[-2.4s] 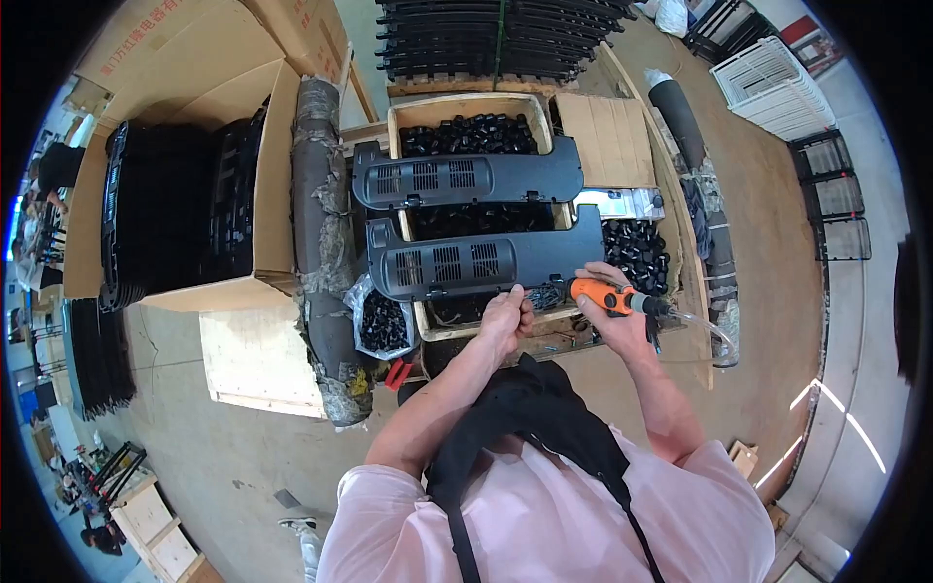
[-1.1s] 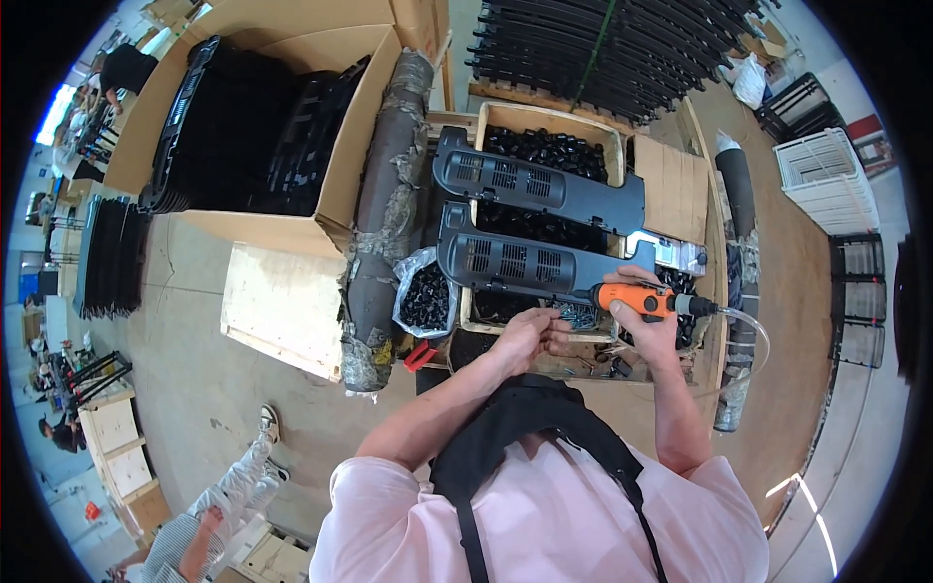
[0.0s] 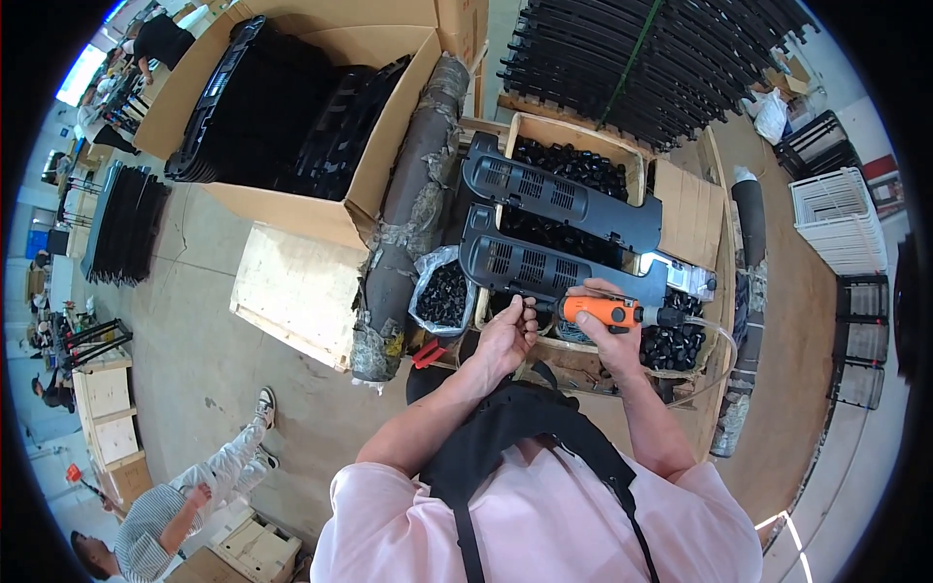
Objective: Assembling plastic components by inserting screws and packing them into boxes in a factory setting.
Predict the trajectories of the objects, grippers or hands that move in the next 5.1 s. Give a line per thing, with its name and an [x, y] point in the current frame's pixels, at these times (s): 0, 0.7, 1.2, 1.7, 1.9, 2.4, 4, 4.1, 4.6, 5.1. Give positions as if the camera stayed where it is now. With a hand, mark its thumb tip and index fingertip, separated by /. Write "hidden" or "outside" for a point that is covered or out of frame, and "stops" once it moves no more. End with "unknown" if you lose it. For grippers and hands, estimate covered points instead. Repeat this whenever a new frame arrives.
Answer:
orange pneumatic screwdriver: [605, 310] [592, 310] [569, 311] [556, 298] [557, 302] [593, 279] [589, 317] [589, 318] [567, 299] [568, 295]
right hand: [581, 317]/[589, 283] [568, 314]/[578, 281] [549, 317]/[554, 284] [538, 309]/[538, 276] [545, 310]/[541, 280] [570, 289]/[575, 251] [568, 325]/[575, 289] [567, 325]/[574, 289] [546, 307]/[554, 271] [546, 303]/[554, 267]

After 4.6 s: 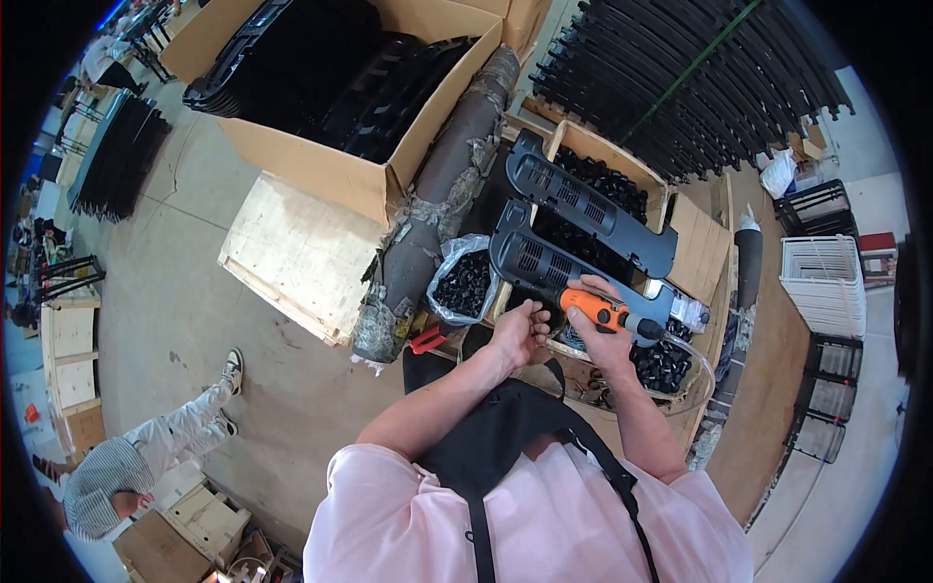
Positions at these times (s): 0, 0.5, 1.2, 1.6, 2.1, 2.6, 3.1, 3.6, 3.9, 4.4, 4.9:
orange pneumatic screwdriver: [596, 309] [596, 305] [573, 300] [586, 305] [645, 392] [593, 405] [567, 385] [576, 390] stops
black vented plastic cover: [576, 273] [576, 273] [576, 273] [576, 273] [583, 285] [606, 295] [608, 296] [600, 217] [606, 212] [573, 308] [479, 395]
left hand: [527, 299]/[543, 305] [539, 294]/[547, 302] [541, 290]/[553, 304] [543, 287]/[552, 305] [533, 274]/[534, 285] [571, 316]/[595, 264] [556, 311]/[602, 264] [560, 231]/[596, 193] [568, 227]/[606, 189] [532, 322]/[595, 266] [480, 407]/[499, 344]
right hand: [572, 313]/[584, 280] [571, 309]/[584, 276] [552, 304]/[554, 277] [563, 310]/[569, 274] [623, 394]/[633, 366] [588, 395]/[584, 393] [563, 381]/[554, 381] [571, 410]/[563, 410] [594, 395]/[588, 393] [633, 333]/[640, 303] [533, 364]/[527, 331]

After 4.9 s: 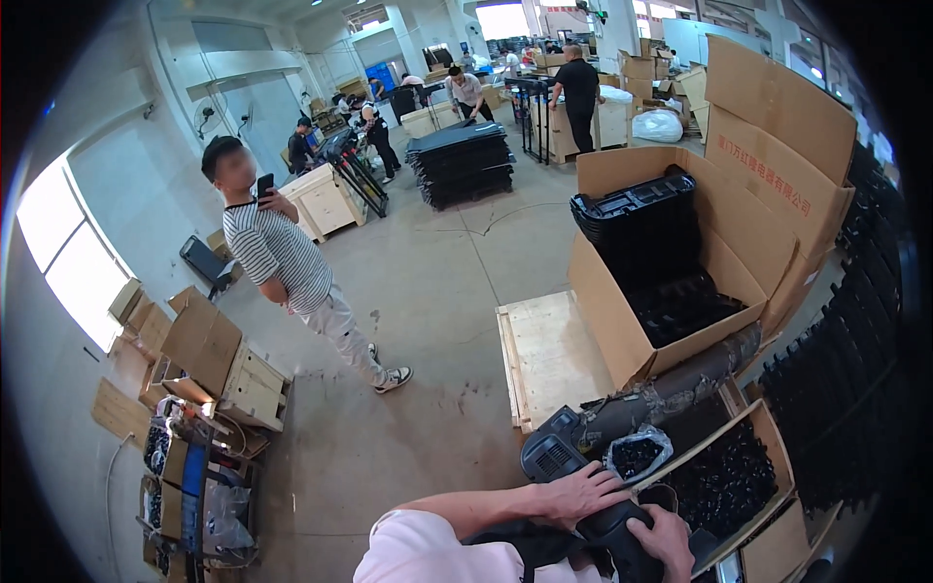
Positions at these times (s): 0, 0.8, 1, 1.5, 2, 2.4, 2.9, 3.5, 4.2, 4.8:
black vented plastic cover: [601, 503] [556, 419] [590, 444] [665, 476] [612, 374] [532, 332] [551, 331] [548, 333] [529, 275] [529, 275]
small stack of black plastic covers: hidden hidden hidden hidden hidden [686, 306] [682, 308] [685, 320] [676, 239] [536, 282]
left hand: [576, 527]/[631, 492] [529, 439]/[551, 401] [522, 429]/[536, 406] [552, 493]/[570, 481] [589, 443]/[588, 423] [533, 354]/[532, 351] [556, 357]/[555, 359] [554, 365]/[542, 386] [555, 319]/[567, 336] [538, 305]/[544, 283]
right hand: [632, 525]/[645, 509] [583, 482]/[598, 484] [600, 482]/[612, 488] [657, 520]/[653, 520] [619, 422]/[621, 420] [612, 387]/[619, 379] [672, 322]/[687, 332] [680, 332]/[682, 350] [674, 278]/[675, 279] [549, 347]/[552, 343]

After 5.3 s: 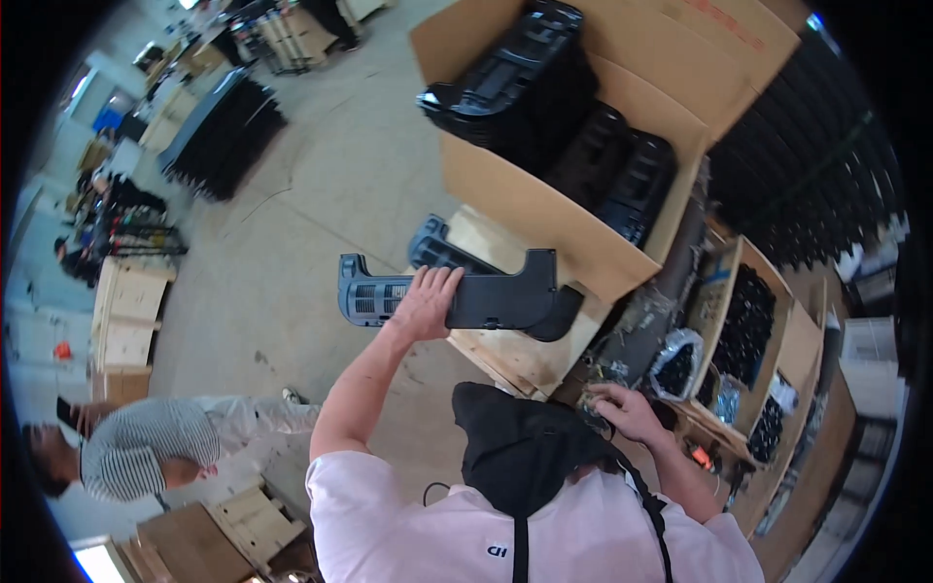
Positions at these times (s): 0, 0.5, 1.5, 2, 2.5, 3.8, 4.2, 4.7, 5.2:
small stack of black plastic covers: [452, 299] [498, 294] [512, 291] [503, 289] [493, 281] [497, 283] [506, 290] [515, 286] [503, 287]
left hand: [447, 326]/[460, 269] [480, 314]/[513, 276] [442, 241]/[428, 244] [440, 245]/[418, 253] [499, 294]/[509, 295] [434, 266]/[417, 277] [445, 246]/[429, 249] [452, 247]/[438, 241] [433, 248]/[411, 256]
right hand: [599, 406]/[593, 390] [616, 425]/[615, 409] [566, 324]/[576, 330] [574, 328]/[593, 315] [520, 325]/[527, 273] [568, 297]/[587, 280] [578, 318]/[592, 319] [574, 325]/[588, 316] [572, 319]/[592, 299]

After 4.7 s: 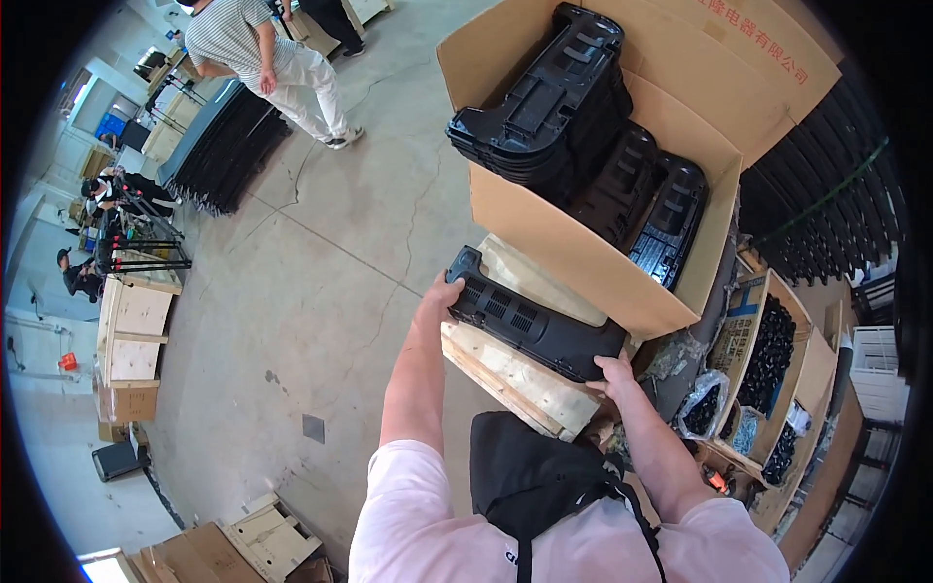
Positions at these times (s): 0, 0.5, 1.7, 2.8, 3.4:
black vented plastic cover: [544, 87] [544, 87] [544, 87] [558, 60] [583, 23]
left hand: [461, 282]/[444, 273] [440, 283]/[416, 290] [475, 307]/[447, 306] [557, 107]/[507, 56] [577, 70]/[530, 20]
right hand: [591, 357]/[604, 345] [590, 352]/[609, 330] [549, 337]/[558, 311] [686, 429]/[687, 411] [679, 446]/[683, 425]

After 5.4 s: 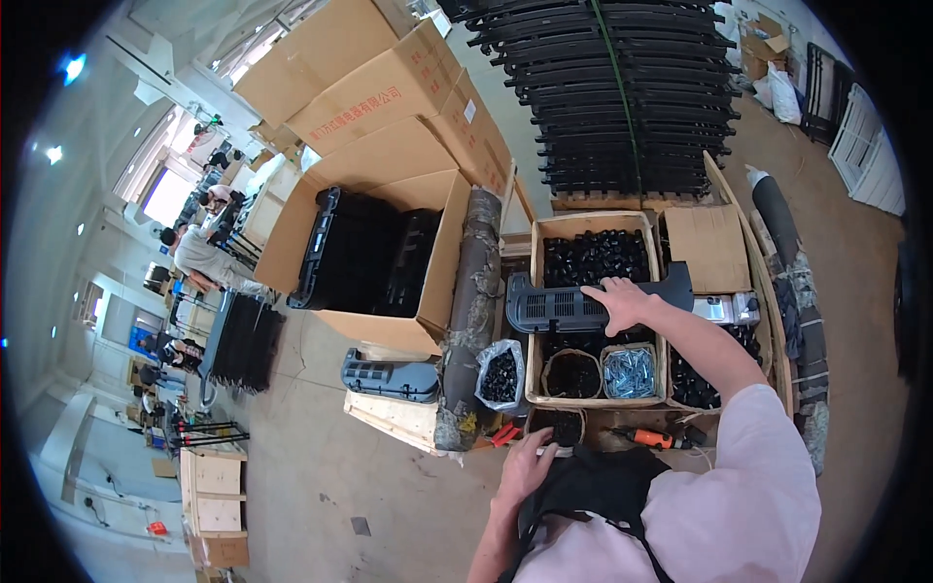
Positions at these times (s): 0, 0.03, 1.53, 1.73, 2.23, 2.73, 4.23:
black vented plastic cover: [601, 306] [599, 305] [594, 245] stops
left hand: [557, 449]/[552, 431] [550, 451]/[544, 435] [591, 353]/[584, 335] [584, 348]/[576, 326] [596, 353]/[589, 334] [588, 347]/[584, 331] [550, 348]/[560, 349]
right hand: [613, 330]/[586, 284] [611, 328]/[583, 283] [642, 418]/[647, 397] [614, 421]/[617, 401] [616, 405]/[617, 386] [618, 406]/[617, 389] [631, 375]/[630, 367]

